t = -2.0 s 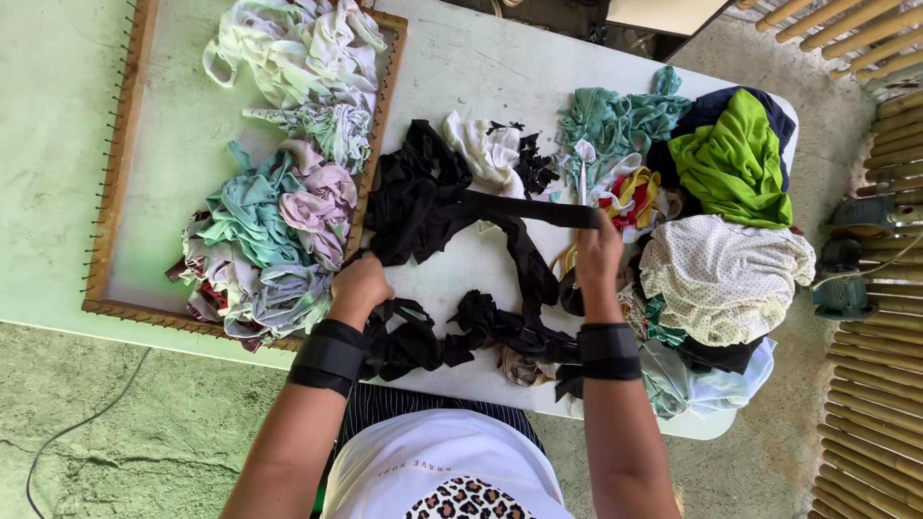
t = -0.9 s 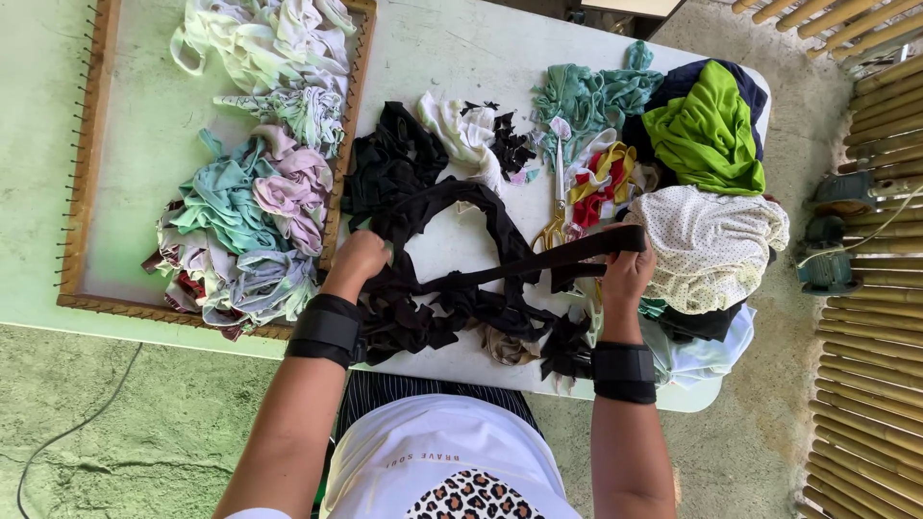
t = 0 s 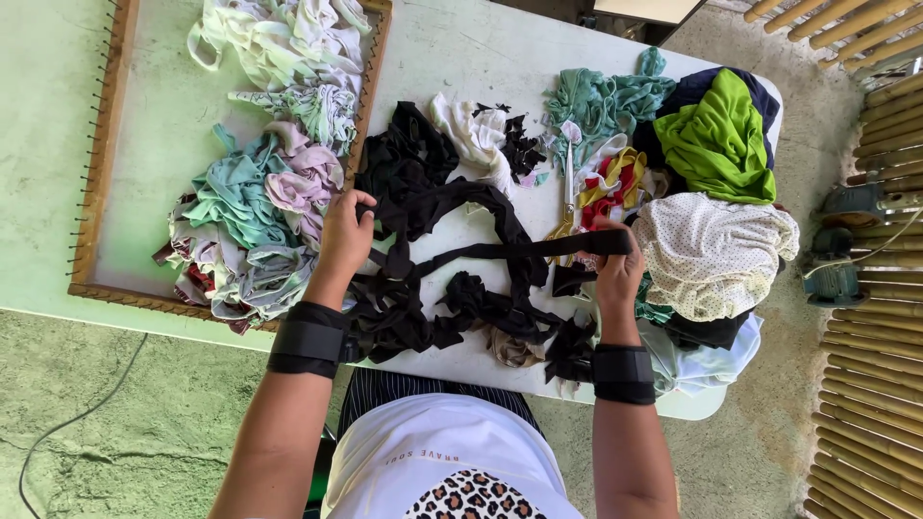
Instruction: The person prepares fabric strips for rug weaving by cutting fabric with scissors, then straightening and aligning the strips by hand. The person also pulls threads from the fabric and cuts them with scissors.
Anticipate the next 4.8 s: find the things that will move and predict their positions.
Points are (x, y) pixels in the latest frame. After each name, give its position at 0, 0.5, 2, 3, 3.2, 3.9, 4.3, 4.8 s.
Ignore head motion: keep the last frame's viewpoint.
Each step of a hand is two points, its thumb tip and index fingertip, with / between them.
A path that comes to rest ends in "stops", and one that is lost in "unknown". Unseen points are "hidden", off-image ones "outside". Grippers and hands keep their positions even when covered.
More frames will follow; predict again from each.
long black fabric strip: (469, 238) (468, 240) (499, 220) (469, 254) (493, 246) (515, 226) (512, 225) (524, 224)
left hand: (370, 214)/(366, 202) (378, 196)/(367, 151) (504, 226)/(504, 224) (385, 250)/(385, 220) (494, 263)/(497, 208) (519, 249)/(520, 222) (503, 226)/(501, 239) (519, 241)/(520, 200)
right hand: (619, 232)/(598, 224) (612, 235)/(591, 248) (532, 239)/(539, 219) (520, 256)/(513, 233) (507, 254)/(505, 230) (533, 235)/(538, 223) (534, 255)/(532, 250) (547, 236)/(548, 219)

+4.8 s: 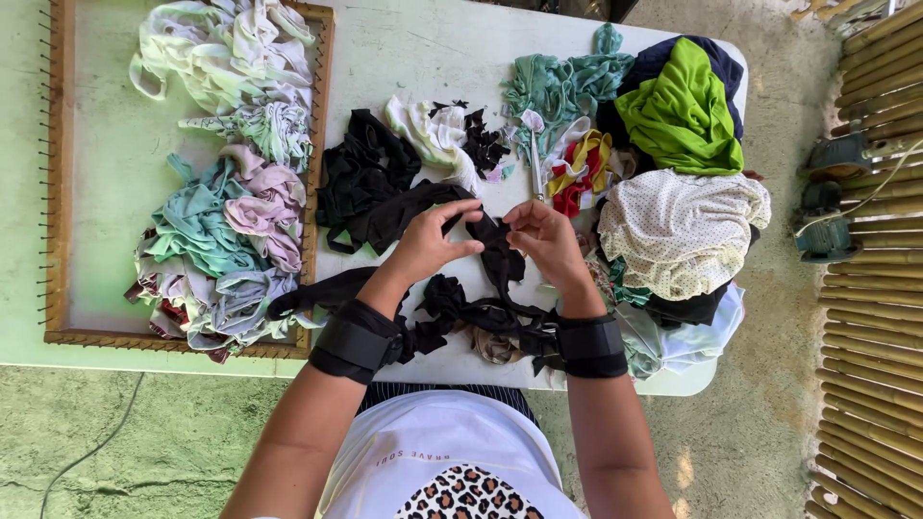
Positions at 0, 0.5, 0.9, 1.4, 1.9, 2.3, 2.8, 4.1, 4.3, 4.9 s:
long black fabric strip: (485, 231) (464, 235) (440, 228) (427, 212) (460, 233) (435, 234) (431, 214) (445, 207) stops
left hand: (480, 248)/(476, 207) (469, 241)/(463, 232) (402, 214)/(404, 190) (300, 169)/(288, 165) (430, 237)/(418, 225) (449, 245)/(433, 235) (437, 224)/(429, 219) (460, 221)/(458, 221) (464, 224)/(463, 210) (454, 223)/(454, 219)
right hand: (510, 239)/(509, 222) (475, 262)/(474, 212) (488, 239)/(468, 243) (547, 244)/(542, 252) (516, 267)/(517, 253) (448, 217)/(436, 217) (454, 220)/(443, 222) (473, 213)/(470, 216) stops

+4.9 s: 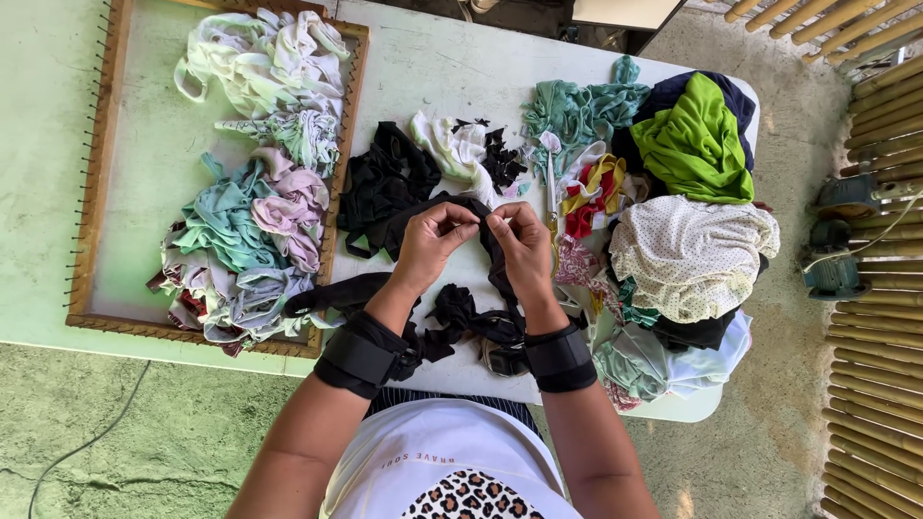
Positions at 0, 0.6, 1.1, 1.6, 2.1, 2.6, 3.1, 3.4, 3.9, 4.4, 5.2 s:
left hand: (475, 227)/(475, 222) (476, 228)/(471, 221) (466, 225)/(469, 226) (465, 223)/(467, 226) (479, 243)/(481, 231) (469, 239)/(472, 236) (478, 243)/(475, 241) (473, 238)/(473, 234) (479, 235)/(473, 232) (472, 237)/(476, 245) (475, 230)/(469, 230)
right hand: (491, 217)/(492, 219) (486, 219)/(483, 222) (480, 238)/(479, 229) (478, 248)/(476, 241) (481, 243)/(482, 240) (482, 244)/(481, 232) (485, 237)/(485, 231) (481, 245)/(481, 233) (487, 238)/(489, 232) (485, 248)/(482, 237) (490, 240)/(488, 232)

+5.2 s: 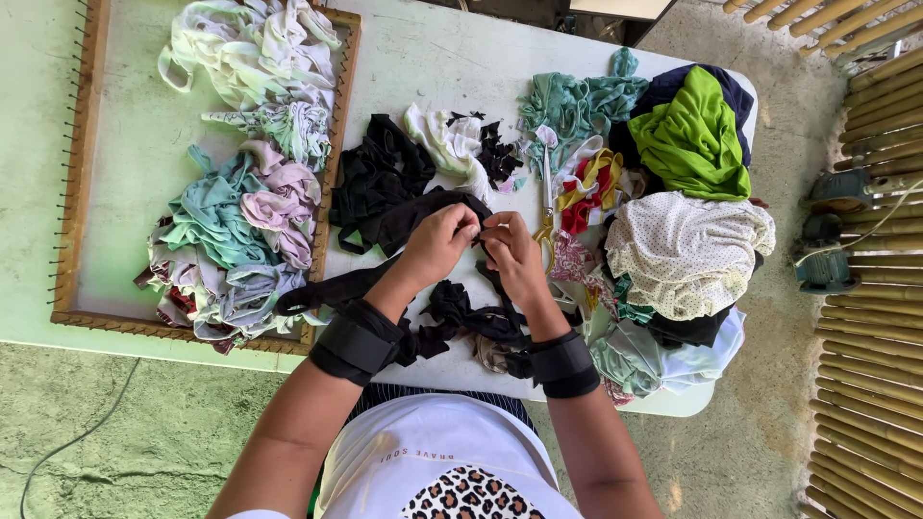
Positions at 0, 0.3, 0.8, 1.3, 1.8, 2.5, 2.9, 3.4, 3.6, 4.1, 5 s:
long black fabric strip: (467, 208) (474, 216) (465, 215) (458, 206) (465, 206) (481, 198) (484, 198) (475, 196) (472, 192) (477, 202) (488, 202)
gold-handled scissors: (548, 208) (548, 208) (548, 208) (548, 208) (548, 208) (548, 208) (551, 215) (554, 210) (530, 205) (495, 200) (521, 203)
left hand: (475, 227)/(469, 227) (481, 226)/(475, 220) (466, 241)/(453, 244) (475, 239)/(477, 246) (469, 242)/(467, 251) (487, 231)/(483, 231) (472, 214)/(470, 213) (453, 182)/(451, 178) (456, 172)/(458, 167) (481, 174)/(479, 171) (485, 173)/(482, 173)
right hand: (491, 237)/(489, 229) (479, 236)/(475, 246) (481, 249)/(483, 261) (481, 236)/(483, 243) (486, 247)/(492, 258) (501, 230)/(504, 228) (534, 254)/(549, 246) (543, 254)/(557, 219) (528, 249)/(548, 208) (499, 263)/(505, 214) (513, 247)/(525, 215)

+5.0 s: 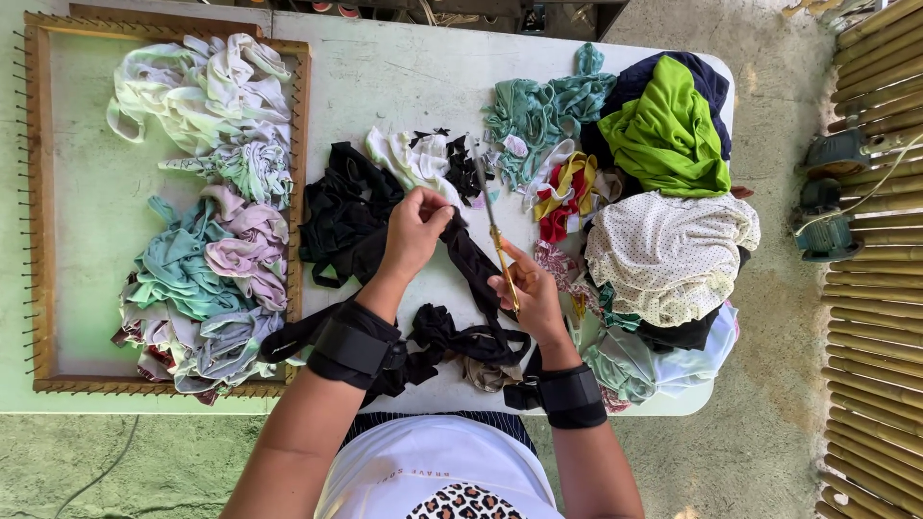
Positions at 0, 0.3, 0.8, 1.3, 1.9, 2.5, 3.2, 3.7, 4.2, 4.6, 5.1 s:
long black fabric strip: (459, 238) (450, 244) (425, 243) (435, 246) (456, 239) (450, 233) (426, 281) (383, 307) (408, 300) (452, 287) (459, 275)
gold-handled scissors: (495, 232) (500, 218) (451, 200) (467, 232) (466, 240) (534, 221) (521, 234) stops
left hand: (451, 208)/(448, 208) (429, 230)/(440, 221) (429, 267)/(442, 235) (422, 234)/(419, 228) (449, 214)/(446, 210) (422, 236)/(417, 227) (398, 298)/(405, 266) (176, 319)/(178, 306) (313, 303)/(302, 284) (470, 317)/(478, 276) (458, 305)/(463, 305)
right hand: (490, 283)/(501, 242) (490, 265)/(501, 226) (440, 255)/(456, 207) (458, 288)/(476, 237) (468, 296)/(476, 253) (523, 262)/(545, 228) (443, 310)/(425, 278) (515, 298)/(510, 298) (492, 307)/(478, 284) (488, 306)/(486, 268) (487, 282)/(489, 266)

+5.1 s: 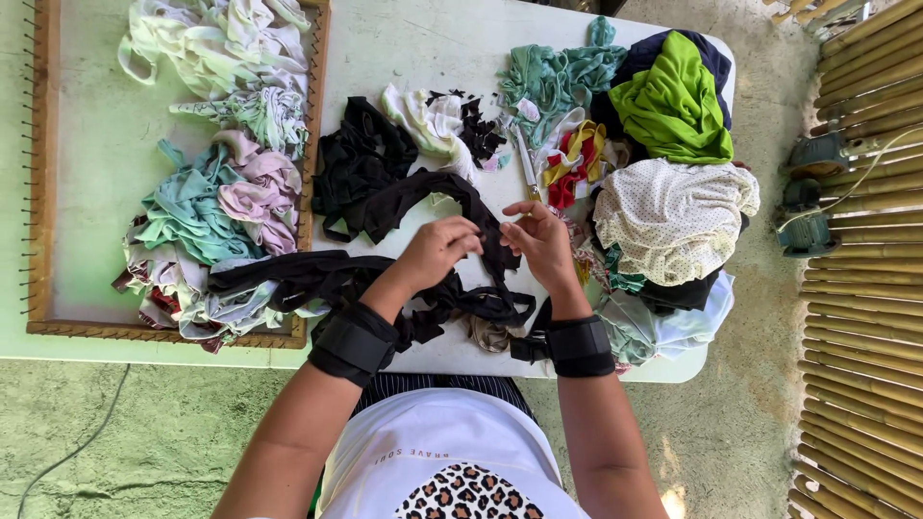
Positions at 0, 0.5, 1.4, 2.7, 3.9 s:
long black fabric strip: (476, 216) (439, 193) (445, 189) (464, 241) (448, 212)
left hand: (476, 240)/(479, 245) (329, 211)/(338, 225) (406, 232)/(399, 241) (416, 273)/(415, 255) (344, 216)/(335, 201)
right hand: (501, 227)/(504, 214) (507, 267)/(513, 260) (498, 276)/(510, 263) (594, 211)/(593, 208) (525, 216)/(531, 208)

